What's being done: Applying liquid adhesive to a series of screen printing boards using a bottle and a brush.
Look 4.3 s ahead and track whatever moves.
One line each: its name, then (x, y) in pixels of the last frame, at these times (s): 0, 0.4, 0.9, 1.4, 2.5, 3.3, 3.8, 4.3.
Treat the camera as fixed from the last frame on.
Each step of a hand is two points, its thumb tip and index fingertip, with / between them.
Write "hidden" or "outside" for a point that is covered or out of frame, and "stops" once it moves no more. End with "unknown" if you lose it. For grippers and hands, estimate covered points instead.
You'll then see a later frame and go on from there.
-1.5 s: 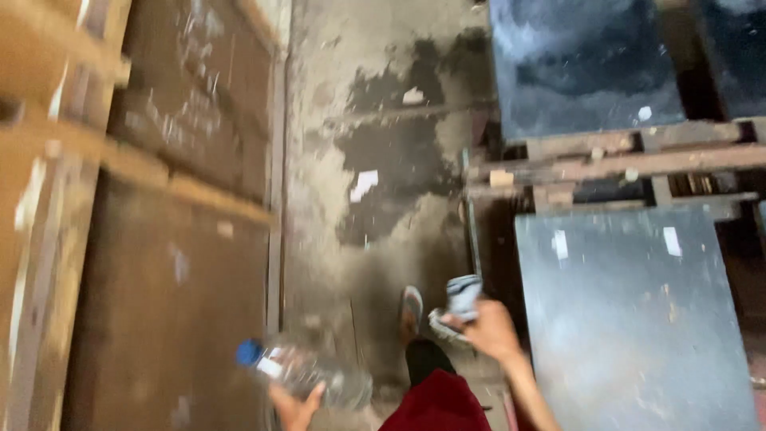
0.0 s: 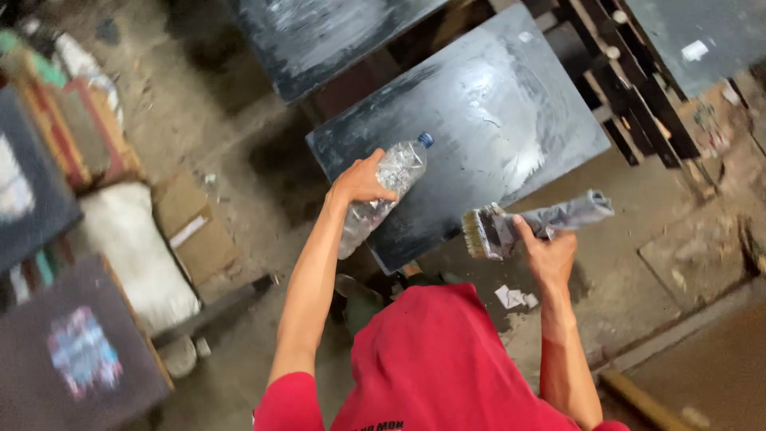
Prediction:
clear plastic bottle with blue cap: (383, 194) (381, 171) (323, 173) (285, 179) (276, 154) (265, 148) (259, 168) (263, 142)
brush with gray wrapped handle: (533, 224) (489, 308) (412, 304) (426, 160) (596, 120) (381, 130) (573, 65) (380, 109)
left hand: (401, 208)/(384, 168) (393, 186)/(400, 141) (330, 188)/(343, 155) (291, 201)/(294, 159) (284, 168)/(274, 128) (276, 162)/(264, 124) (264, 181)/(233, 132) (269, 160)/(245, 107)
right hand: (516, 218)/(529, 223) (478, 296)/(490, 306) (401, 293)/(414, 302) (413, 157)/(427, 157) (595, 107)/(588, 125) (375, 120)/(383, 121) (583, 49)/(592, 78) (382, 95)/(388, 101)

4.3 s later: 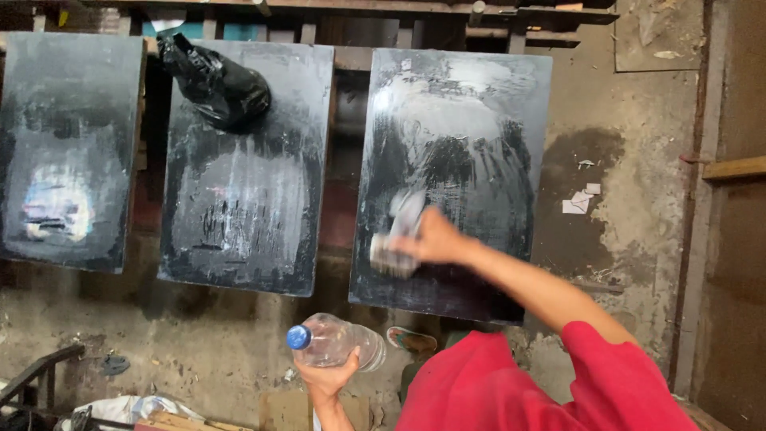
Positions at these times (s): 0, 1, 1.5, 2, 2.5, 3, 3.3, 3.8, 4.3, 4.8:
clear plastic bottle with blue cap: (337, 342) (353, 344) (354, 357) (349, 368) outside outside outside outside outside outside
brush with gray wrapped handle: (400, 236) (548, 103) (534, 232) (510, 300) (487, 309) (371, 364) (354, 389) (361, 386) (377, 382) (383, 375)
left hand: (356, 349)/(300, 337) (374, 345)/(335, 325) (376, 360)/(337, 341) (371, 377)/(332, 357) outside/(332, 415) outside outside outside outside outside
right hand: (390, 227)/(397, 223) (525, 110)/(536, 122) (527, 247)/(525, 229) (516, 298)/(508, 290) (481, 311)/(489, 308) (376, 366)/(369, 365) (353, 392)/(351, 387) (354, 398)/(361, 383) (372, 392)/(380, 378) (376, 384)/(382, 370)

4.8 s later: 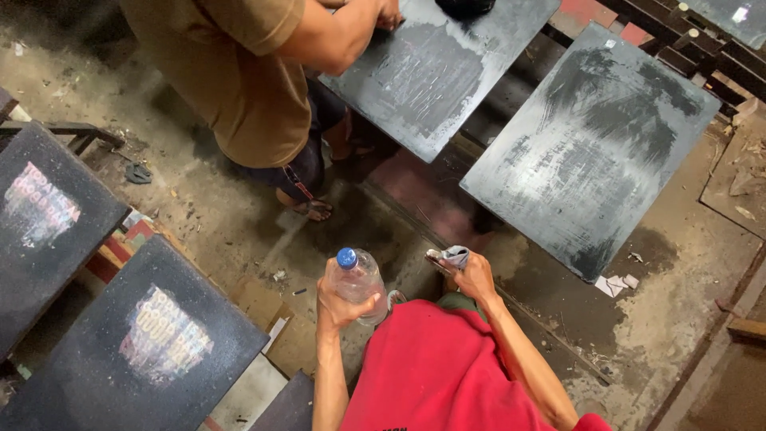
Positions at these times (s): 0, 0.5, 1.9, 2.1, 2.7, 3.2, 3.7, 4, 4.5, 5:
clear plastic bottle with blue cap: (360, 285) (369, 278) (353, 290) (347, 292) (369, 281) (384, 243) (434, 154) (423, 112) (398, 121) (404, 84)
brush with gray wrapped handle: (448, 259) (488, 265) (510, 271) (509, 266) (523, 275) (502, 262) (524, 221) (534, 155) (521, 128) (512, 120)
left hand: (379, 298)/(353, 272) (388, 292)/(361, 264) (374, 299)/(340, 275) (367, 299)/(333, 278) (388, 291)/(354, 268) (402, 243)/(378, 213) (449, 117)/(442, 121) (438, 88)/(433, 94) (421, 105)/(418, 103) (426, 68)/(421, 70)
right hand: (439, 261)/(448, 256) (488, 270)/(493, 263) (509, 288)/(513, 287) (509, 284)/(512, 284) (516, 289)/(522, 291) (494, 261)/(503, 262) (510, 215)/(518, 213) (521, 153)/(528, 151) (508, 130)/(515, 128) (498, 122)/(505, 122)

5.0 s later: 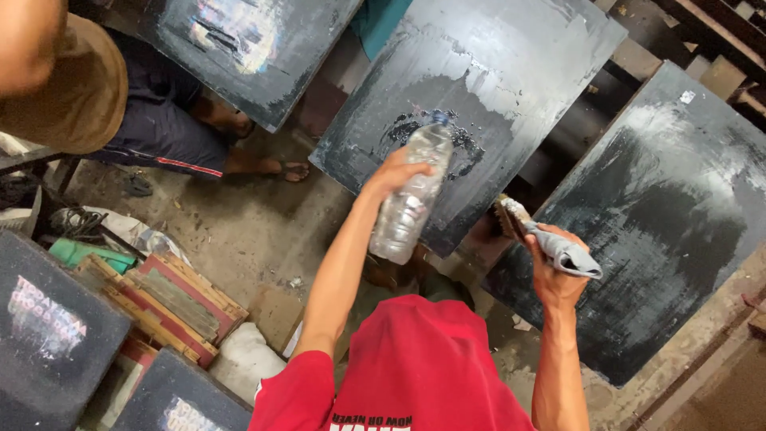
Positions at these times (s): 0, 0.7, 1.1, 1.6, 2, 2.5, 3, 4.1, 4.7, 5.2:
clear plastic bottle with blue cap: (413, 190) (375, 238) (352, 259) (356, 259) (367, 257) (361, 259) (346, 287) (320, 300) (195, 341) (49, 310)
brush with gray wrapped handle: (546, 238) (447, 137) (370, 163) (357, 172) (442, 155) (485, 156) (533, 92) (403, 129) (221, 248) (107, 220)
left hand: (441, 179)/(434, 163) (387, 258)/(366, 222) (369, 268)/(342, 239) (373, 267)/(343, 241) (381, 266)/(352, 241) (376, 265)/(345, 248) (363, 290)/(339, 274) (338, 299)/(308, 286) (206, 330)/(174, 351) unknown
right hand: (529, 238)/(537, 237) (440, 141)/(447, 131) (371, 162)/(368, 154) (365, 169)/(359, 157) (449, 159)/(455, 153) (486, 167)/(493, 167) (520, 88)/(522, 91) (407, 142)/(398, 127) (231, 249)/(212, 245) (102, 229)/(120, 216)

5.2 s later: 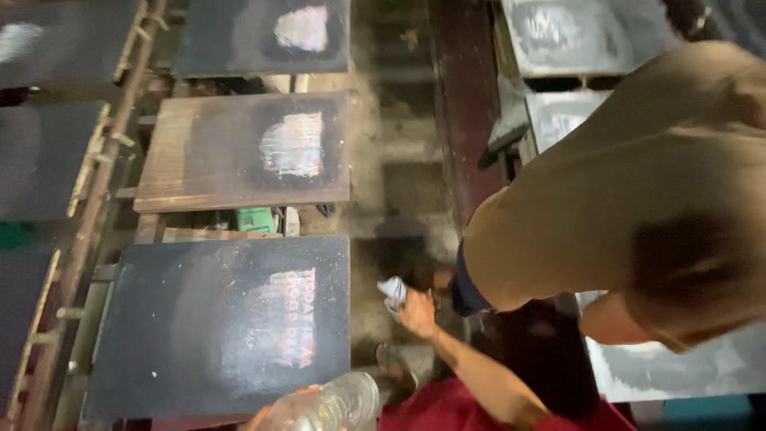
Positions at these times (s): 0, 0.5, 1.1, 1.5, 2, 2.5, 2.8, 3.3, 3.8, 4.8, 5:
clear plastic bottle with blue cap: (367, 379) (312, 235) (464, 37) (518, 13) (523, 6) (508, 9) outside outside outside outside outside
brush with gray wrapped handle: (396, 296) (421, 177) (498, 96) (509, 96) (503, 70) (549, 35) (573, 6) outside outside outside outside
right hand: (391, 301)/(402, 298) (418, 173)/(426, 178) (494, 89)/(496, 100) (507, 88)/(509, 101) (505, 63)/(506, 74) (554, 24)/(552, 39) (582, 1)/(577, 11) outside (538, 1)/outside outside outside

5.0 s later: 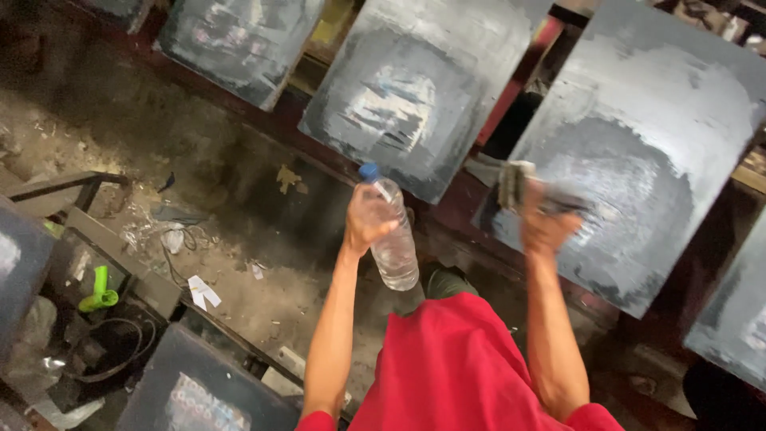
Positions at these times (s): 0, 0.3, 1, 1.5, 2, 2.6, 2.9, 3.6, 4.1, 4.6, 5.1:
clear plastic bottle with blue cap: (388, 230) (379, 165) (345, 106) (326, 129) (263, 134) (247, 135) (246, 133) (238, 137) (229, 113) (180, 72) (198, 29)
brush with gray wrapped handle: (541, 195) (615, 200) (537, 186) (457, 78) (439, 53) (426, 68) (335, 68) (293, 95) (332, 76) (501, 97) (331, 89)
left hand: (396, 223)/(380, 192) (401, 148)/(403, 136) (376, 97)/(380, 88) (329, 144)/(344, 107) (271, 147)/(275, 116) (252, 150)/(257, 117) (250, 149)/(258, 117) (246, 146)/(248, 117) (236, 125)/(236, 97) (195, 67)/(189, 52) (215, 8)/(222, 12)
right hand: (538, 184)/(545, 193) (607, 183)/(612, 199) (518, 170)/(534, 185) (447, 66)/(454, 72) (435, 43)/(452, 60) (412, 59)/(423, 63) (333, 70)/(329, 67) (301, 92)/(300, 87) (340, 75)/(345, 74) (512, 73)/(522, 105) (327, 73)/(339, 96)

